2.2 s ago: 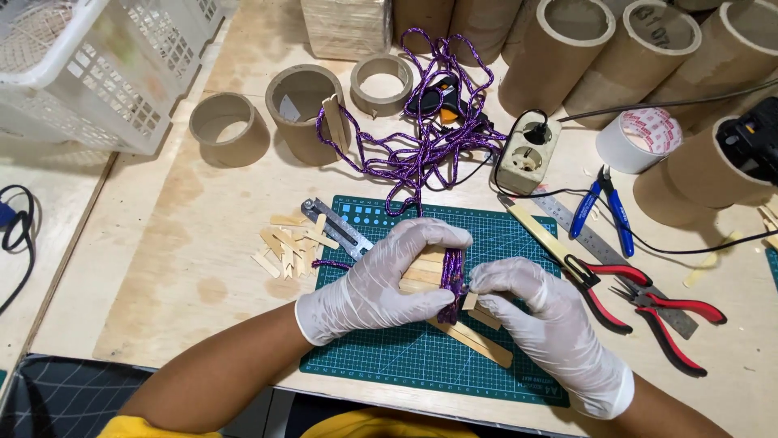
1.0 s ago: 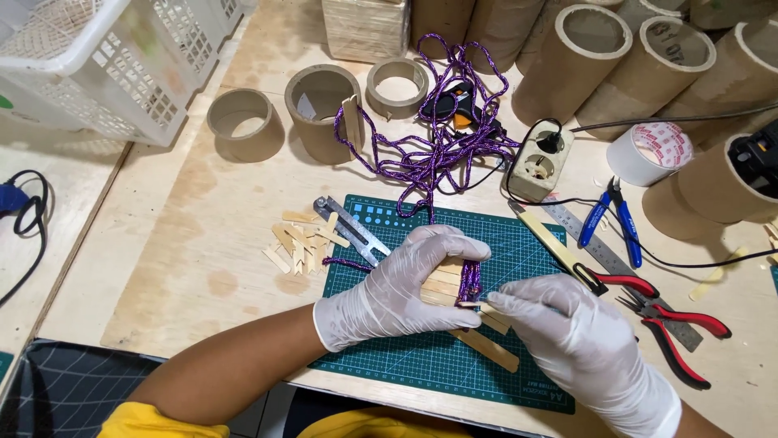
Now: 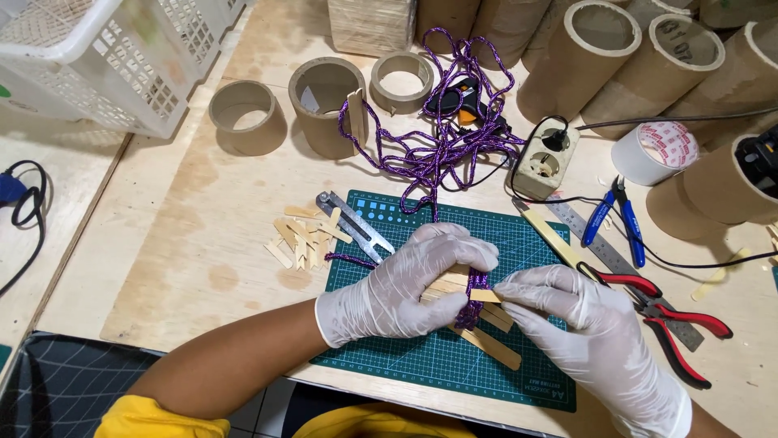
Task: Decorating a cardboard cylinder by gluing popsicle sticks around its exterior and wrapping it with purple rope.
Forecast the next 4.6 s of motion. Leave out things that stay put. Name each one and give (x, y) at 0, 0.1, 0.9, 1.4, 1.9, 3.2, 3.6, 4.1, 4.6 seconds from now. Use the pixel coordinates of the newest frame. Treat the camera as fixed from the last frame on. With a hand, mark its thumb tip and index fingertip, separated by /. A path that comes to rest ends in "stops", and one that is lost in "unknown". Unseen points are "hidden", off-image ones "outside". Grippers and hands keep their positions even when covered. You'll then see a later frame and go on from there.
right hand: (510, 310)/(502, 289) (512, 313)/(502, 293) (505, 314)/(501, 293) (508, 320)/(503, 300) (497, 325)/(492, 306) (519, 301)/(504, 286) (516, 306)/(499, 285) (532, 319)/(497, 286) (534, 300)/(486, 264)

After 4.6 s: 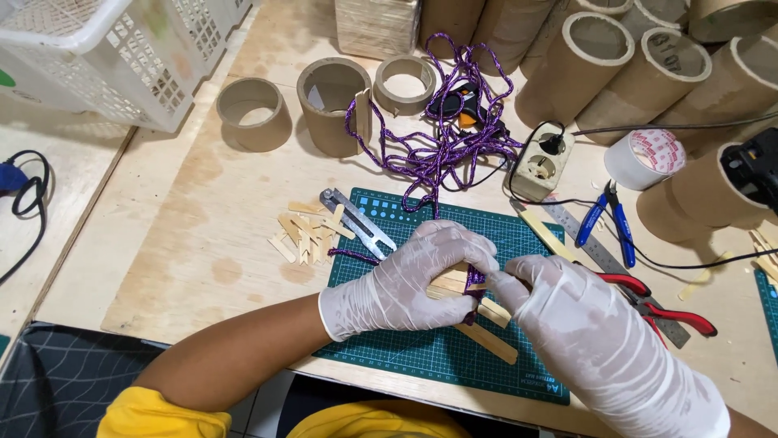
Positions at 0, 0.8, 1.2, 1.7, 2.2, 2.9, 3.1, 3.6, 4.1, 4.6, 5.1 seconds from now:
left hand: (466, 297)/(493, 271) (467, 290)/(485, 261) (466, 291)/(485, 265) (480, 285)/(488, 265) (470, 292)/(487, 271) (470, 305)/(487, 270) (470, 303)/(487, 269) (477, 290)/(485, 269) (477, 289)/(486, 271) (475, 315)/(487, 276) (474, 296)/(486, 276)
right hand: (533, 295)/(488, 260) (502, 293)/(494, 282) (493, 293)/(482, 292) (504, 298)/(492, 286) (502, 300)/(496, 282) (513, 298)/(516, 281) (511, 297)/(505, 277) (523, 311)/(496, 291) (517, 313)/(493, 293) (506, 308)/(500, 292) (501, 309)/(494, 295)

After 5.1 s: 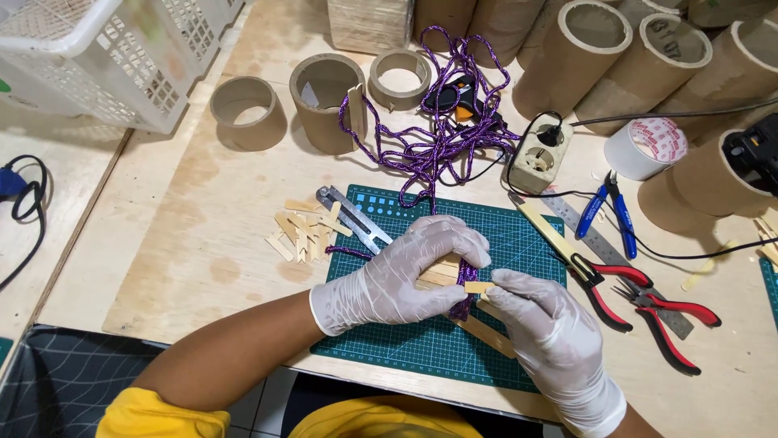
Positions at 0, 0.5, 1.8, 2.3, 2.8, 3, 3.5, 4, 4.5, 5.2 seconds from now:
cardboard cylinder covered with popsicle sticks and purple rope: (447, 273) (450, 276) (444, 271) (442, 276) (448, 272) (444, 272) (449, 278) (440, 282) (444, 274) (472, 253)
short popsicle stick piece: (479, 287) (477, 293) (473, 290) (470, 294) (471, 290) (469, 289) (475, 291) (463, 297) (615, 241) hidden
left hand: (471, 289)/(483, 267) (475, 292)/(487, 274) (464, 289)/(478, 264) (455, 275)/(478, 264) (471, 289)/(481, 264) (466, 287)/(479, 264) (467, 290)/(483, 270) (455, 262)/(483, 260) (450, 316)/(484, 251) (456, 309)/(482, 244)
right hand: (500, 301)/(491, 287) (501, 307)/(493, 286) (477, 295)/(469, 293) (484, 300)/(482, 291) (483, 293)/(485, 292) (482, 296)/(478, 293) (487, 295)/(486, 295) (486, 313)/(479, 297) (639, 255)/(637, 241) (503, 299)/(490, 277)

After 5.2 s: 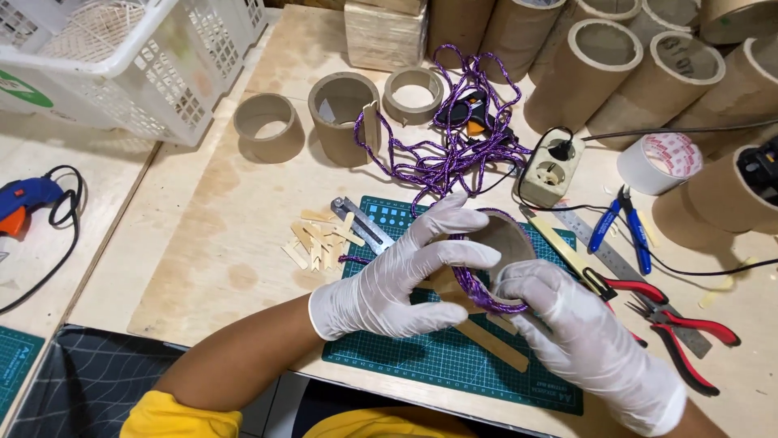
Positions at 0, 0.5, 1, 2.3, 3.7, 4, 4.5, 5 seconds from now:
cardboard cylinder covered with popsicle sticks and purple rope: (480, 265) (490, 263) (493, 267) (486, 248) (480, 244) stops
left hand: (464, 319)/(490, 257) (471, 330)/(479, 297) (473, 284)/(478, 268) (475, 282)/(475, 268) (473, 282)/(473, 284) (471, 282)/(475, 283) (469, 285)/(476, 262) (470, 282)/(474, 272)
right hand: (512, 311)/(498, 289) (517, 307)/(498, 290) (524, 302)/(516, 257) (492, 294)/(498, 269) (488, 278)/(484, 280) (489, 279)/(484, 272) (479, 291)/(482, 274) (478, 286)/(479, 274)

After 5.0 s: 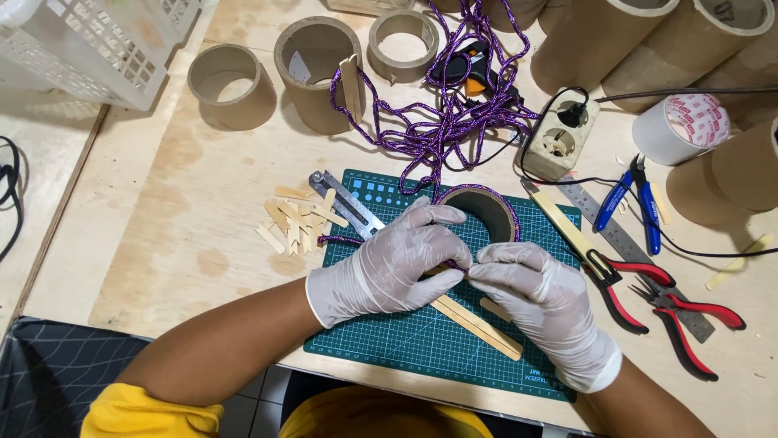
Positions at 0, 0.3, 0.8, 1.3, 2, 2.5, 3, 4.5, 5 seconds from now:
left hand: (462, 273)/(467, 263) (464, 277)/(469, 270) (468, 270)/(467, 271) (462, 274)/(472, 266) (466, 272)/(465, 276) (464, 285)/(468, 254) (449, 240)/(468, 223) (410, 210)/(455, 186) (427, 219)/(462, 193)
right hand: (470, 279)/(473, 267) (483, 278)/(484, 264) (477, 276)/(479, 269) (480, 286)/(476, 261) (474, 278)/(472, 267) (485, 295)/(488, 255) (510, 280)/(502, 250) (520, 262)/(543, 253) (527, 259)/(534, 258)

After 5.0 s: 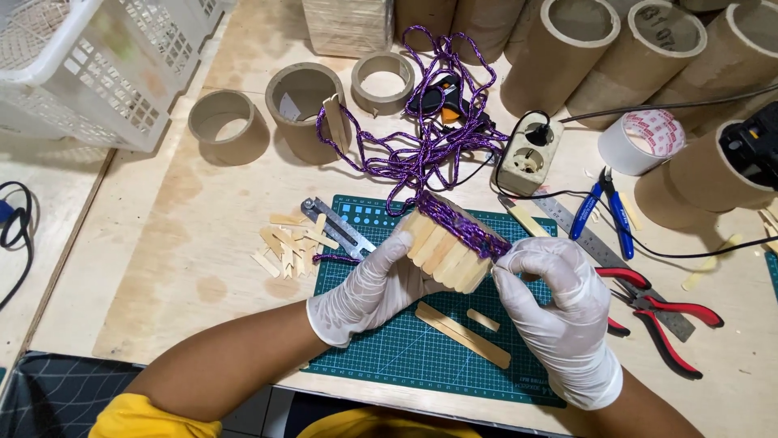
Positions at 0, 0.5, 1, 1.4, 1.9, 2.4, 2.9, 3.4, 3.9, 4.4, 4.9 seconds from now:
cardboard cylinder covered with popsicle sticks and purple rope: (451, 243) (399, 194) (436, 237) (432, 231) (366, 185) (399, 196) (402, 185) (399, 194) (406, 223) (425, 231) (398, 216)
short popsicle stick piece: (495, 270) (471, 270) stops
left hand: (407, 235)/(442, 210) (334, 197)/(415, 177) (368, 220)/(448, 210) (368, 217)/(444, 207) (295, 192)/(393, 167) (319, 198)/(421, 173) (332, 193)/(406, 173) (326, 193)/(412, 178) (358, 199)/(436, 206) (354, 225)/(445, 202) (338, 190)/(439, 208)
right hand: (501, 266)/(507, 265) (613, 339)/(615, 354) (487, 266)/(494, 223) (517, 266)/(518, 268) (616, 235)/(614, 231) (456, 288)/(467, 196) (434, 274)/(422, 232) (624, 218)/(624, 241) (479, 263)/(488, 190) (472, 254)/(475, 251) (677, 196)/(671, 206)

